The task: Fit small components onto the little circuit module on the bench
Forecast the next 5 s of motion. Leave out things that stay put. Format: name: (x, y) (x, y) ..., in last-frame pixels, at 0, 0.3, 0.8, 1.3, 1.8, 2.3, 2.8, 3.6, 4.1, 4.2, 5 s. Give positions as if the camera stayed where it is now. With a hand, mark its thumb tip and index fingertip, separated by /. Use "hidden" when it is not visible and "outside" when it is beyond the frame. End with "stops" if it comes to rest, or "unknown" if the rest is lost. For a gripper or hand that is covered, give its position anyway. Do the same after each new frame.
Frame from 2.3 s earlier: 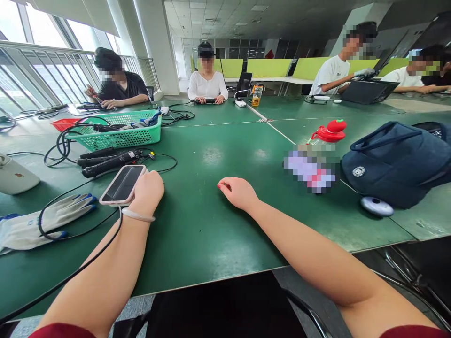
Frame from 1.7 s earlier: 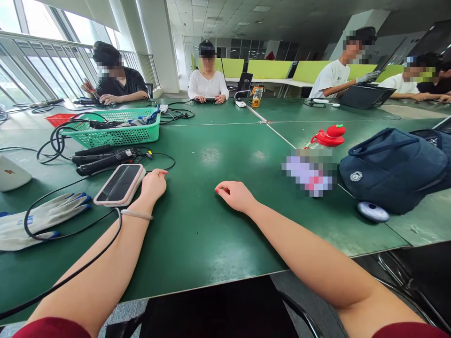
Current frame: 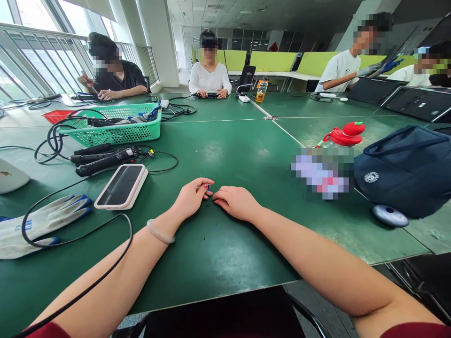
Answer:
small circuit module: (208, 188) (209, 191) (213, 189) (214, 192) (215, 192) stops
left hand: (208, 185)/(213, 184) (208, 186)/(213, 185) (214, 191)/(217, 186) (214, 194)/(219, 189) (216, 197)/(221, 188) (216, 199)/(222, 187) (216, 199)/(219, 188) (218, 201)/(219, 195) (219, 202)/(216, 195) stops
right hand: (216, 201)/(213, 202) (219, 194)/(217, 193) (219, 192)/(217, 191) (220, 194)/(218, 193) (220, 195)/(219, 195) (219, 197)/(219, 196) (222, 197)/(221, 200) (221, 197)/(221, 199) (222, 192)/(219, 194) (221, 193)/(220, 194) (228, 200)/(229, 203)

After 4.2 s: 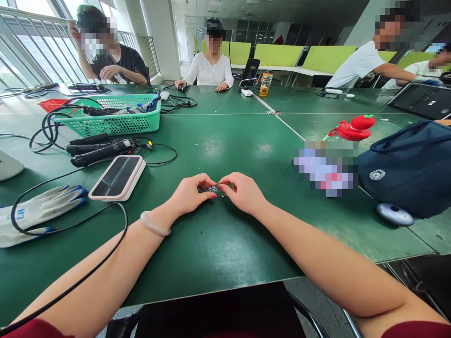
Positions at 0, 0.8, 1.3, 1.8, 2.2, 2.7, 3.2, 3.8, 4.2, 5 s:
small circuit module: (214, 189) (214, 189) (215, 190) (213, 191) (213, 192) (214, 191) (214, 191) (207, 182) (211, 183) (213, 185)
left hand: (218, 195)/(214, 188) (215, 193)/(214, 186) (218, 196)/(216, 188) (218, 197)/(216, 190) (219, 198)/(216, 191) (219, 198)/(216, 191) (218, 197)/(216, 191) (210, 187)/(207, 181) (216, 189)/(211, 183) (217, 191)/(212, 184)
right hand: (220, 185)/(219, 186) (227, 193)/(228, 196) (226, 190)/(227, 194) (219, 191)/(218, 194) (220, 190)/(217, 193) (219, 190)/(217, 193) (219, 191)/(217, 194) (209, 204)/(207, 205) (219, 186)/(215, 187) (226, 191)/(221, 184)

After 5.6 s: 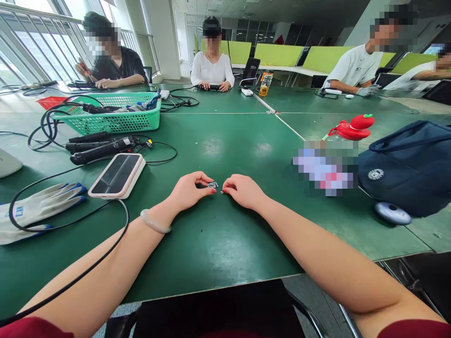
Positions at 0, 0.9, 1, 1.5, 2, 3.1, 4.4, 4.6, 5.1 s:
left hand: (216, 191)/(212, 184) (216, 192)/(212, 184) (216, 192)/(212, 185) (219, 197)/(213, 190) (218, 195)/(214, 188) (182, 174)/(187, 170) (179, 170)/(182, 171) (210, 180)/(210, 186) (219, 185)/(220, 190)
right hand: (224, 189)/(224, 193) (228, 189)/(228, 192) (227, 189)/(227, 194) (221, 186)/(219, 190) (219, 188)/(217, 185) (221, 183)/(223, 187) (223, 185)/(221, 188) (224, 191)/(221, 183) (222, 192)/(220, 191)

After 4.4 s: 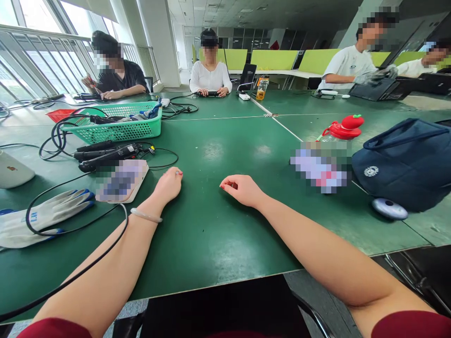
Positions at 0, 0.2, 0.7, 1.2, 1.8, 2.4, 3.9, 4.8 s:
small circuit module: hidden (207, 182) (211, 187) (207, 181) (215, 187) (214, 188) (210, 189) (210, 189)
left hand: (181, 174)/(183, 175) (210, 183)/(210, 188) (218, 187)/(219, 192) (209, 179)/(214, 175) (218, 191)/(220, 180) (219, 193)/(221, 178) (213, 192)/(217, 185) (215, 193)/(220, 185)
right hand: (223, 186)/(221, 190) (224, 192)/(221, 185) (222, 194)/(220, 192) (229, 181)/(221, 182) (221, 186)/(217, 178) (219, 187)/(215, 173) (222, 187)/(221, 191) (218, 189)/(216, 192)

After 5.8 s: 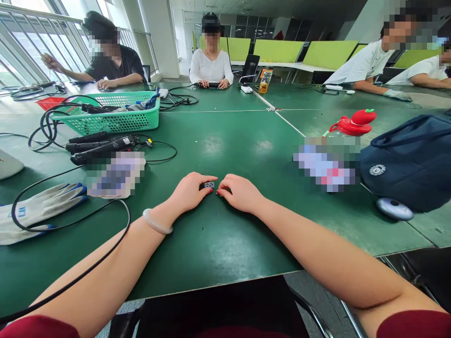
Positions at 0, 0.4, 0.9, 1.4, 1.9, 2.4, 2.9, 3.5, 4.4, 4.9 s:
left hand: (211, 188)/(217, 179) (213, 188)/(217, 180) (219, 196)/(221, 192) (215, 191)/(218, 182) (218, 192)/(220, 180) (220, 194)/(223, 182) (219, 189)/(223, 180) (208, 180)/(210, 169) (216, 186)/(214, 178) (217, 184)/(218, 175)
right hand: (219, 190)/(220, 194) (220, 189)/(221, 194) (216, 188)/(216, 193) (226, 194)/(226, 193) (220, 189)/(220, 187) (219, 187)/(220, 184) (221, 184)/(217, 186) (212, 191)/(212, 190) (220, 182)/(221, 188) (218, 182)/(214, 182)

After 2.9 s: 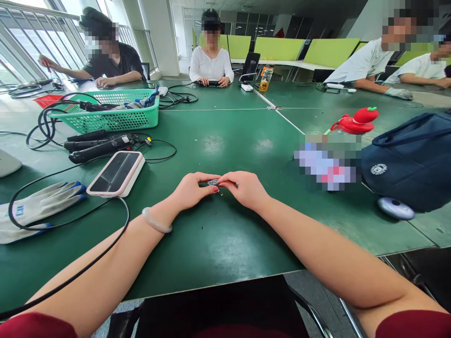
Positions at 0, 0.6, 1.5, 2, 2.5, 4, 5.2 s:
small circuit module: (212, 182) (204, 177) (210, 180) (211, 177) (208, 177) (211, 186) (209, 183)
left hand: (219, 188)/(222, 179) (208, 179)/(209, 167) (215, 185)/(213, 177) (216, 183)/(217, 174) (214, 181)/(214, 173) (219, 192)/(218, 186) (218, 188)/(223, 180)
right hand: (220, 183)/(216, 185) (212, 190)/(211, 189) (219, 181)/(221, 187) (217, 181)/(214, 181) (217, 194)/(223, 191) (219, 183)/(217, 187) (210, 192)/(213, 187)

